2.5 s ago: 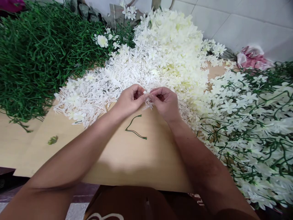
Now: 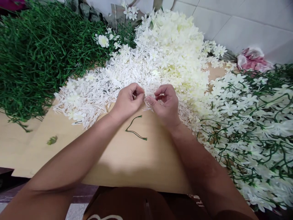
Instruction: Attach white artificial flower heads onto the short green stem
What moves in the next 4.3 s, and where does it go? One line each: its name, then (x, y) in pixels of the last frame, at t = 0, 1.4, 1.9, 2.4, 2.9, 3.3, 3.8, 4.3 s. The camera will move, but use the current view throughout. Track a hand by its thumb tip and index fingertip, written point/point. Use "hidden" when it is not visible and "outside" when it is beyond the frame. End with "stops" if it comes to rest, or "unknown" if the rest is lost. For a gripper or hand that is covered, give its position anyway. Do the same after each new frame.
white artificial flower head: (147, 97) (151, 102) (151, 101) (152, 100) (154, 96) (150, 96) (147, 104) (148, 102)
left hand: (143, 96)/(142, 96) (150, 103)/(148, 103) (150, 103)/(148, 102) (152, 101)/(149, 100) (152, 97)/(147, 94) (149, 98)/(147, 97) (145, 103)/(144, 101) (140, 121)/(138, 117)
right hand: (145, 97)/(156, 96) (148, 101)/(153, 100) (149, 96)/(155, 99) (155, 98)/(157, 101) (147, 102)/(156, 102) (144, 104)/(152, 101) (139, 111)/(147, 105) (146, 103)/(150, 101)

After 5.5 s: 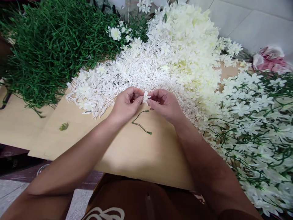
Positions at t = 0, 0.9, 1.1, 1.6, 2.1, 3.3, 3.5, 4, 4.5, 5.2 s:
short forked green stem: (135, 123) (135, 123) (135, 123) (135, 123) (135, 123) (133, 118) (134, 118) (130, 119) (128, 122) (127, 120)
white artificial flower head: (146, 97) (144, 99) (146, 99) (146, 100) (155, 98) (151, 99) (150, 99) (146, 103) (146, 108) (146, 105)
left hand: (145, 98)/(142, 96) (144, 97)/(141, 95) (146, 98)/(142, 97) (146, 99)/(144, 97) (148, 111)/(145, 109) (145, 102)/(146, 104) (145, 102)/(144, 105) (144, 104)/(142, 108) (141, 108)/(141, 110) (144, 101)/(142, 110)
right hand: (142, 102)/(147, 99) (143, 106)/(144, 99) (144, 102)/(147, 100) (146, 101)/(148, 102) (154, 97)/(160, 98) (150, 99)/(155, 102) (149, 100)/(153, 102) (144, 103)/(148, 105) (142, 110)/(150, 107) (143, 105)/(150, 104)

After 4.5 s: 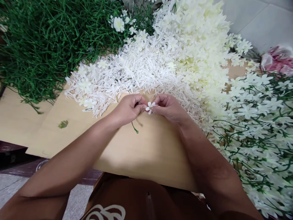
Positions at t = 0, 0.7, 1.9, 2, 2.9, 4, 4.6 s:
short forked green stem: (132, 122) (131, 120) (134, 120) (135, 120) (150, 105) (146, 105) (146, 105)
white artificial flower head: (150, 108) (150, 104) (152, 107) (151, 108) (164, 105) (158, 112) (158, 112)
left hand: (144, 107)/(144, 109) (148, 100)/(146, 109) (158, 105)/(146, 114) (155, 105)/(145, 114) (151, 104)/(149, 109) (169, 66)/(172, 64) (180, 74)/(170, 72)
right hand: (147, 110)/(155, 107) (148, 105)/(154, 103) (149, 110)/(155, 106) (148, 111)/(155, 107) (168, 106)/(171, 106) (195, 71)/(196, 74) (180, 74)/(181, 74)

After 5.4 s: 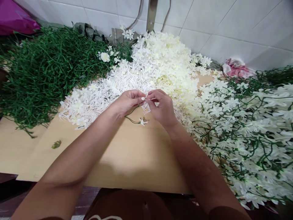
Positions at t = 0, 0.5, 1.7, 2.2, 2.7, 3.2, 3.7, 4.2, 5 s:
short forked green stem: (127, 117) (133, 122) (122, 125) (123, 125) (121, 124) (120, 127) (121, 125) (120, 128) (120, 127)
white artificial flower head: (143, 122) (139, 122) (124, 129) (128, 128) (126, 126) (125, 129) (126, 127) (125, 130) (124, 130)
white artificial flower head: (144, 98) (140, 108) (137, 110) (139, 107) (138, 108) (137, 110) (137, 107) (140, 112) (138, 110)
left hand: (152, 100)/(145, 98) (134, 107)/(136, 108) (135, 110)/(135, 113) (138, 107)/(138, 111) (138, 105)/(134, 114) (139, 109)/(133, 116) (137, 105)/(133, 114) (139, 109)/(135, 116) (138, 109)/(133, 117)
right hand: (147, 99)/(147, 102) (139, 111)/(145, 108) (136, 110)/(139, 110) (136, 107)/(141, 107) (133, 108)/(140, 108) (131, 111)/(138, 110) (136, 108)/(140, 107) (137, 112)/(142, 111) (137, 110)/(142, 111)

